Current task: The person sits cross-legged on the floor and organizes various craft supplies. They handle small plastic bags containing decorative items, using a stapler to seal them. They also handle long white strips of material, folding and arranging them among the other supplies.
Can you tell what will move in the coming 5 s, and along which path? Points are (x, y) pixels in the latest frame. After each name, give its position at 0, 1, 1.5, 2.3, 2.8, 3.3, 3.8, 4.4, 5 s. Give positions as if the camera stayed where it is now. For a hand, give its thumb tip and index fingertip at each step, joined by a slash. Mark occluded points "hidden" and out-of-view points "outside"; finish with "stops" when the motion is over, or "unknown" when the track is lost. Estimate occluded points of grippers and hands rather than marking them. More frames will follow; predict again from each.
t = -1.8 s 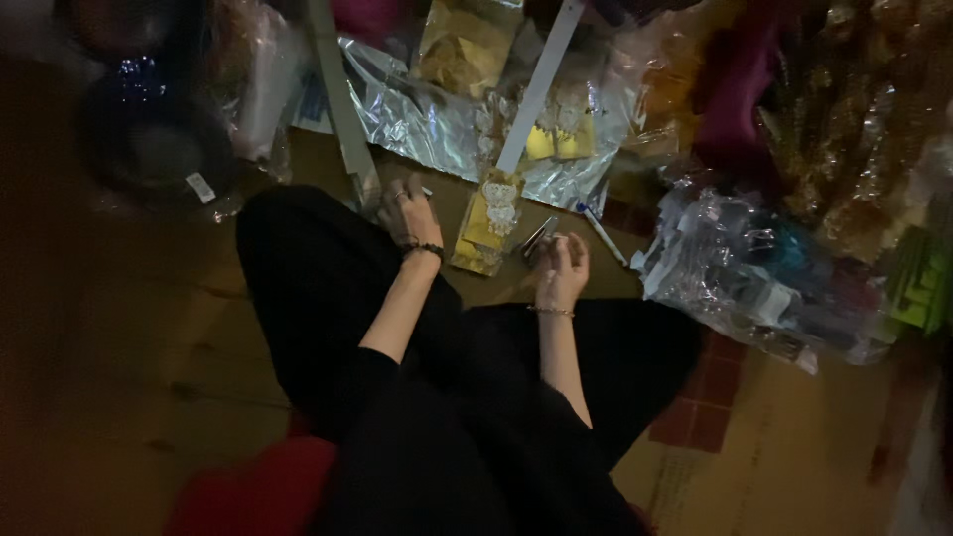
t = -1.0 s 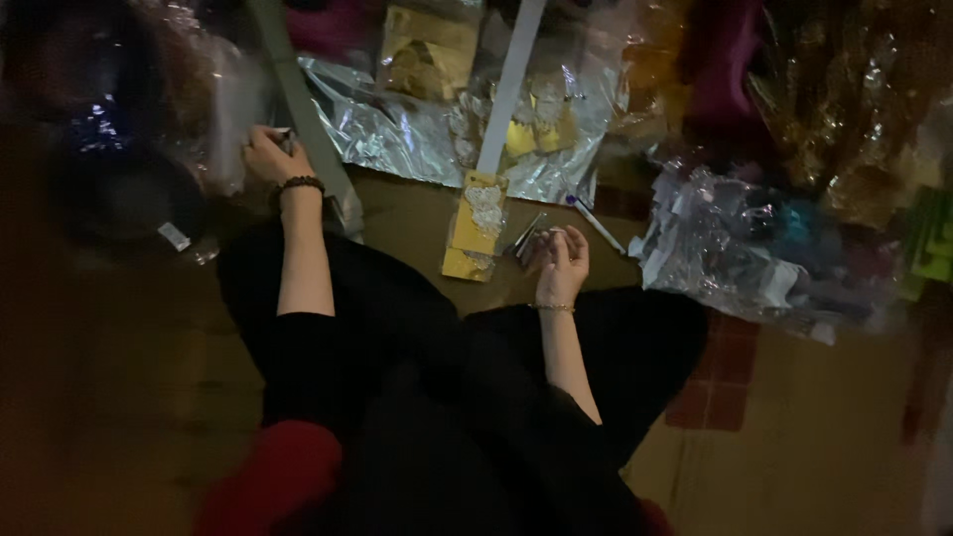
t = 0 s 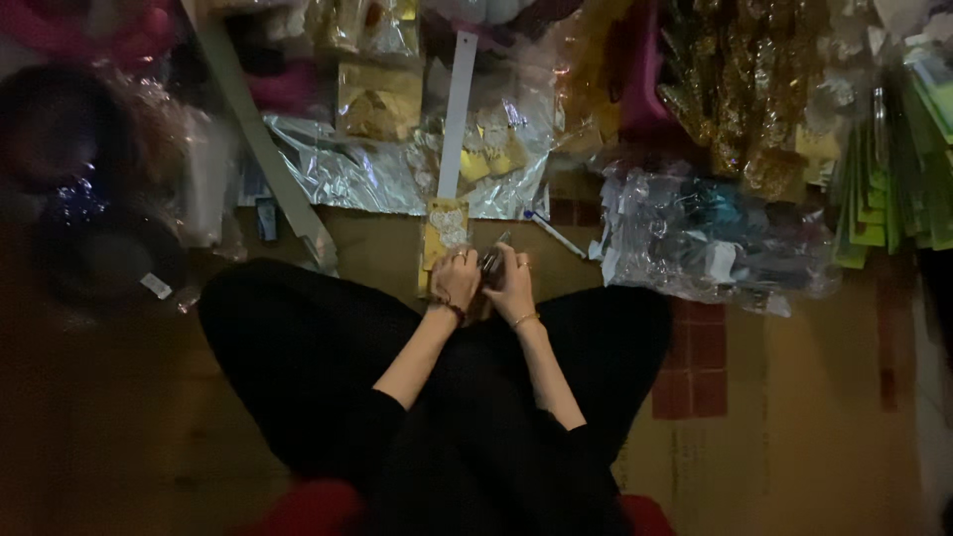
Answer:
small metal and purple stapler: (493, 262) (475, 277) (470, 280) (454, 292) (436, 283) (440, 293) stops
left hand: (477, 258)/(474, 259) (484, 283)/(478, 276) (483, 282)/(472, 276) (426, 242)/(430, 245) (422, 231)/(448, 211) (448, 241)/(452, 218) (442, 241)/(447, 217) (448, 272)/(451, 219) (453, 276)/(453, 221)
right hand: (482, 295)/(496, 242) (474, 292)/(477, 287) (471, 292)/(474, 287) (441, 312)/(457, 301) (509, 270)/(484, 252) (460, 242)/(468, 225) (450, 240)/(456, 225) (450, 246)/(456, 230) (451, 260)/(453, 249)

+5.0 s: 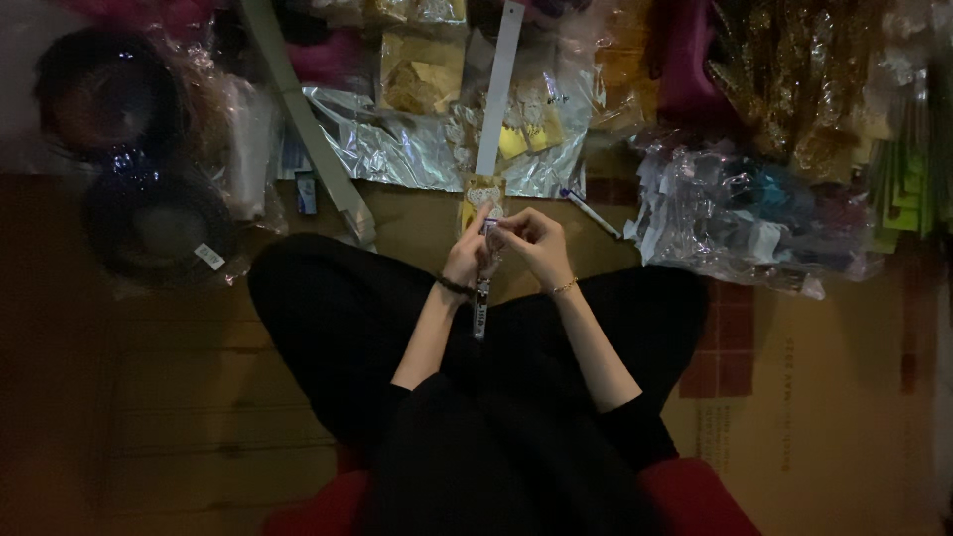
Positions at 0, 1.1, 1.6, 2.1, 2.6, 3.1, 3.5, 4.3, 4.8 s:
small metal and purple stapler: (484, 275) (489, 281) (492, 286) (489, 289) (491, 279) (526, 279) (541, 276) (547, 251) (584, 205)
left hand: (493, 256)/(492, 200) (500, 254)/(493, 200) (496, 263)/(506, 210) (500, 258)/(507, 216) (496, 236)/(491, 196) (498, 249)/(517, 208) (510, 235)/(447, 219) (510, 240)/(451, 215) (397, 237)/(487, 217)
right hand: (494, 240)/(497, 228) (487, 255)/(494, 249) (500, 245)/(489, 256) (529, 244)/(496, 236) (531, 247)/(501, 242) (537, 253)/(508, 257) (540, 252)/(529, 241) (541, 232)/(553, 222) (570, 178)/(575, 186)

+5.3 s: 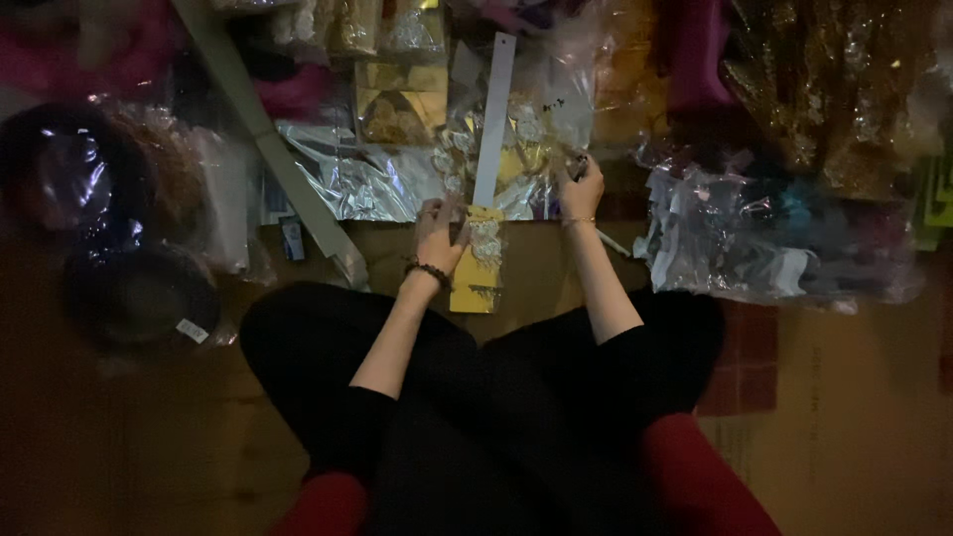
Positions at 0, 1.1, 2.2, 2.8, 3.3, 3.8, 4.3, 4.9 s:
small metal and purple stapler: (576, 170) (557, 305) (560, 282) (547, 287) (529, 295) (537, 287) (563, 286) (547, 265)
white hanging strip with gold packets: (482, 199) (479, 201) (479, 201) (479, 201) (479, 201) (479, 201) (481, 201) (499, 219)
gold card ornament packet: (548, 152) (541, 257) (509, 267) (504, 277) (490, 279) (500, 281) (520, 286) (505, 269)
left hand: (474, 222)/(460, 183) (493, 233)/(491, 226) (496, 241)/(503, 241) (511, 248)/(507, 245) (484, 238)/(477, 260) (512, 248)/(500, 252) (474, 217)/(463, 210) (494, 220)/(497, 202)
right hand: (554, 152)/(567, 144) (538, 287)/(552, 289) (532, 278)/(542, 273) (523, 284)/(533, 257) (509, 288)/(504, 272) (519, 262)/(525, 255) (546, 265)/(550, 264) (524, 248)/(527, 239)

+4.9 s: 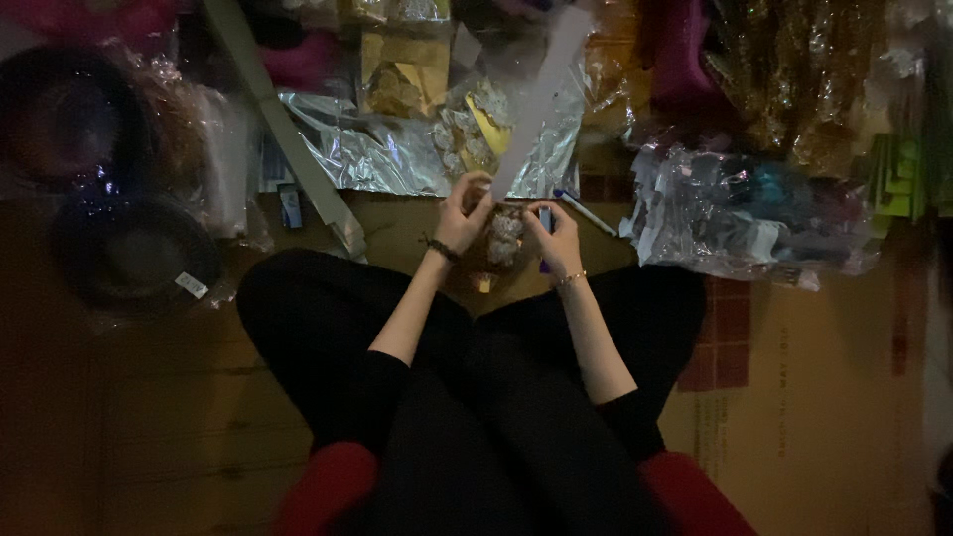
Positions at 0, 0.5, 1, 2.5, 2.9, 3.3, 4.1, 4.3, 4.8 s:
small metal and purple stapler: (545, 235) (543, 210) (559, 163) (560, 183) (553, 174) (553, 171) (541, 162) (539, 158) (538, 168)
white hanging strip with gold packets: (502, 185) (503, 171) (512, 177) (457, 156) (483, 148) (477, 148) (475, 157) stops
gold card ornament packet: (506, 235) (497, 224) (503, 225) (471, 192) (487, 179) (482, 174) (482, 183) stops
gold card ornament packet: hidden hidden hidden hidden hidden hidden (505, 132) (505, 132) (517, 148)
left hand: (497, 186)/(500, 169) (490, 181)/(489, 192) (501, 189)/(496, 197) (443, 169)/(453, 179) (472, 187)/(474, 160) (484, 169)/(465, 162) (467, 190)/(451, 170) (471, 191)/(451, 171) (468, 201)/(473, 206)
right hand: (523, 218)/(526, 211) (516, 197)/(521, 188) (589, 125)/(545, 157) (546, 168)/(549, 160) (544, 157)/(553, 155) (552, 141)/(552, 146) (514, 147)/(534, 147) (506, 141)/(536, 148) (502, 143)/(513, 159)

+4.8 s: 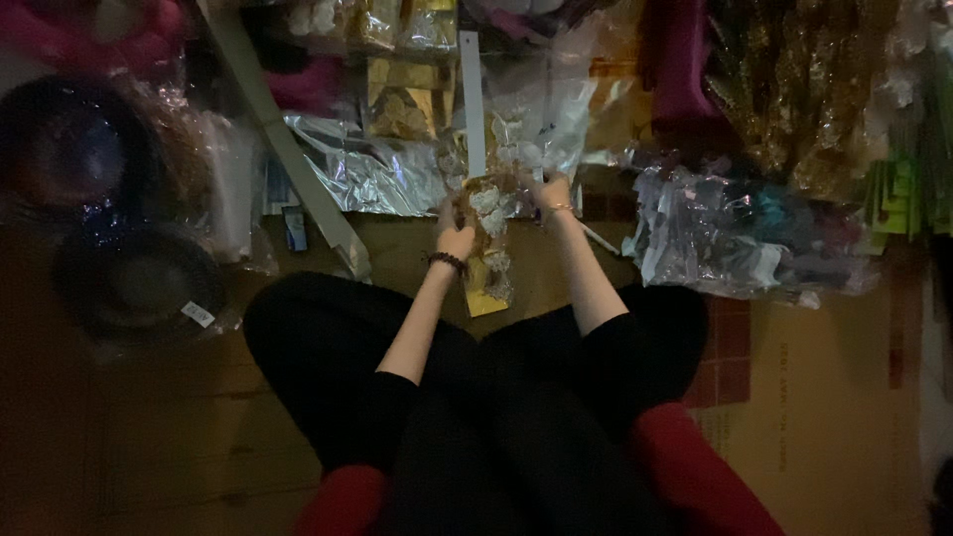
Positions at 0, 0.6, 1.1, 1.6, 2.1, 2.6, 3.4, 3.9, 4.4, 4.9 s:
small metal and purple stapler: (541, 186) (569, 201) (613, 257) (539, 275) (549, 267) (554, 270) (517, 264) (514, 268) (541, 239) (546, 213)
gold card ornament packet: (520, 167) (538, 167) (596, 206) (499, 228) (512, 241) (517, 235) (495, 249) (486, 255) (503, 224) (502, 199)
left hand: (471, 221)/(476, 225) (470, 209)/(460, 190) (498, 207)/(470, 186) (529, 256)/(488, 182) (527, 283)/(498, 189) (539, 273)/(509, 185) (478, 208)/(482, 213) (466, 200)/(451, 229) (496, 190)/(479, 204) (502, 173)/(490, 177)
right hand: (504, 163)/(515, 177) (542, 187)/(555, 186) (597, 257)/(610, 236) (508, 275)/(517, 262) (536, 247)/(534, 245) (544, 242)/(542, 254) (505, 239)/(513, 229) (501, 241)/(499, 236) (526, 203)/(528, 211) (530, 178)/(531, 191)

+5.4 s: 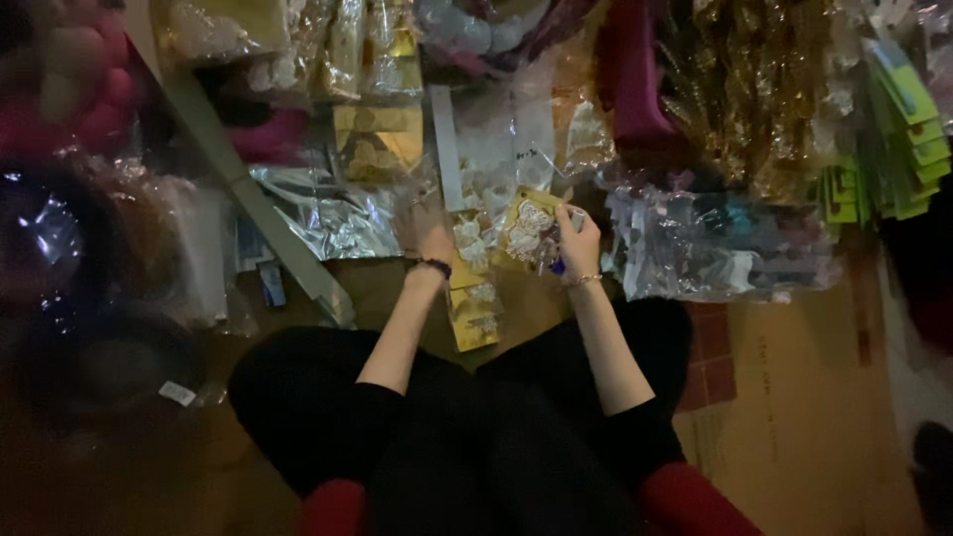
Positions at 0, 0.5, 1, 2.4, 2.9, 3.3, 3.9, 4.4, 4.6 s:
small metal and purple stapler: (569, 238) (564, 237) (537, 236) (510, 172) (512, 167) (512, 177) (534, 256) (517, 261) (524, 252)
white hanging strip with gold packets: (457, 220) (483, 219) (484, 209) (483, 213) (483, 214) (487, 218) (468, 217) (418, 224) (404, 224)
gold card ornament packet: (530, 226) (520, 232) (496, 240) (484, 244) (483, 249) (487, 259) (473, 238) (427, 254) (413, 254)
left hand: (436, 187)/(408, 184) (483, 221)/(480, 214) (481, 203)/(479, 191) (481, 202)/(473, 221) (483, 207)/(474, 226) (489, 210)/(478, 231) (455, 197)/(460, 215) (412, 187)/(417, 212) (391, 181)/(404, 204)
right hand: (556, 207)/(558, 212) (549, 209)/(549, 211) (510, 217)/(513, 217) (509, 138)/(506, 151) (523, 140)/(508, 160) (530, 150)/(511, 158) (519, 231)/(526, 248) (499, 256)/(512, 274) (509, 241)/(522, 267)

